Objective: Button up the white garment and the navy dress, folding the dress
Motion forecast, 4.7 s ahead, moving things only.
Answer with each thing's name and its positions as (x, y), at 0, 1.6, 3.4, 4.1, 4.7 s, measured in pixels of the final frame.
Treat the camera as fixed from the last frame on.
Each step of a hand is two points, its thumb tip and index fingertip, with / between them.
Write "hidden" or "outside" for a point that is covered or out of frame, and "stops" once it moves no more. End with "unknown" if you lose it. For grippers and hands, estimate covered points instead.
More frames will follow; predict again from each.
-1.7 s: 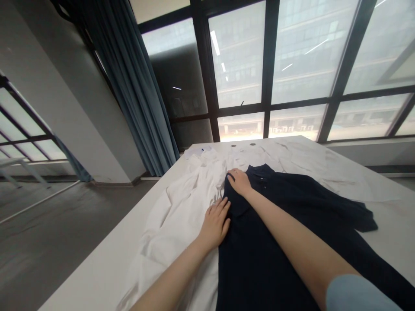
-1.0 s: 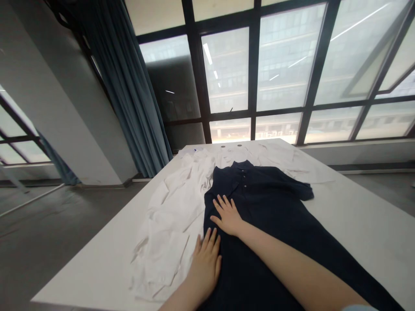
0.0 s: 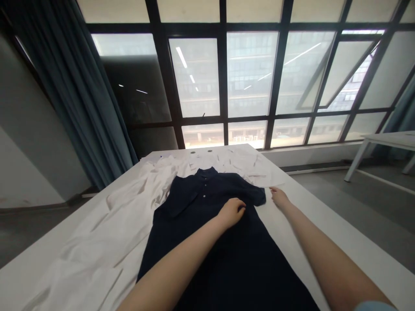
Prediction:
navy dress: (213, 242) (211, 225) (210, 219) (212, 215) (212, 224)
left hand: (245, 210)/(248, 207) (235, 169)/(235, 169) (230, 168)/(229, 170) (237, 181)/(235, 175) (235, 199)/(233, 191)

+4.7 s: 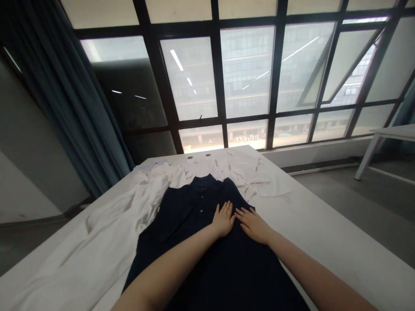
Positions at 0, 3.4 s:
navy dress: (207, 251) outside
right hand: (242, 225)/(234, 214) outside

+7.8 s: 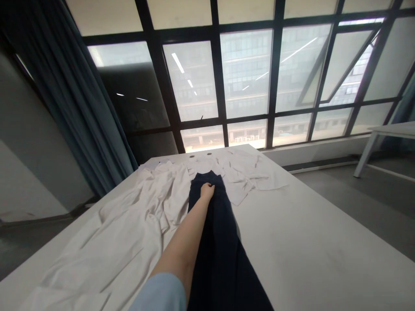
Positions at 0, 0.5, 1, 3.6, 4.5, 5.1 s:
navy dress: (217, 246) (215, 252) (217, 277) (208, 295) (212, 225) (213, 254)
left hand: (213, 185)/(211, 186) (208, 194)/(204, 188) outside/(248, 276) outside (199, 183)/(198, 182) (187, 211)/(190, 205)

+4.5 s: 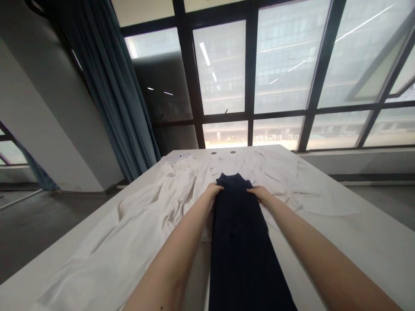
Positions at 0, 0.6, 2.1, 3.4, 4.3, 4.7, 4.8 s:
navy dress: (241, 246) outside (254, 305) outside outside outside outside
left hand: (226, 187)/(224, 186) (218, 236)/(222, 226) (219, 207)/(219, 215) (223, 226)/(221, 220) outside/(213, 304) unknown
right hand: (247, 189)/(247, 190) (281, 233)/(274, 225) (261, 216)/(259, 206) (260, 224)/(262, 227) outside/(301, 282) outside outside

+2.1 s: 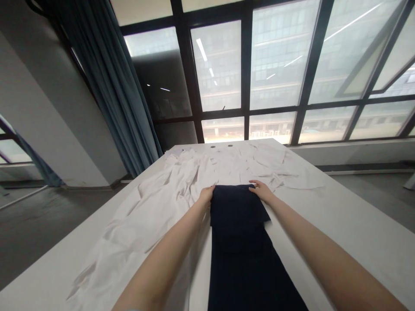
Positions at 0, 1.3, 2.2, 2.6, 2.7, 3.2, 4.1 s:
navy dress: (243, 246) (245, 254) (246, 262) (248, 289) (250, 291) stops
left hand: (218, 184)/(218, 190) (221, 195)/(220, 193) (211, 225)/(216, 217) outside/(221, 309) (210, 280)/(220, 252) (232, 237)/(230, 223) (212, 299)/(205, 268)
right hand: (249, 190)/(249, 183) (248, 194)/(250, 197) (273, 224)/(265, 208) outside/(278, 303) (289, 273)/(266, 253) (243, 236)/(244, 221) (272, 302)/(276, 265)

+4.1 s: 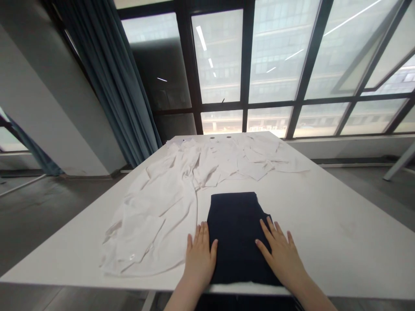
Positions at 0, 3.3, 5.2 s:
white button-up garment: (159, 203) (232, 206) (225, 203)
left hand: (214, 241)/(208, 224) (201, 210)/(196, 198) (214, 191)/(215, 192)
right hand: (258, 242)/(262, 220) (266, 183)/(264, 173) (237, 187)/(235, 189)

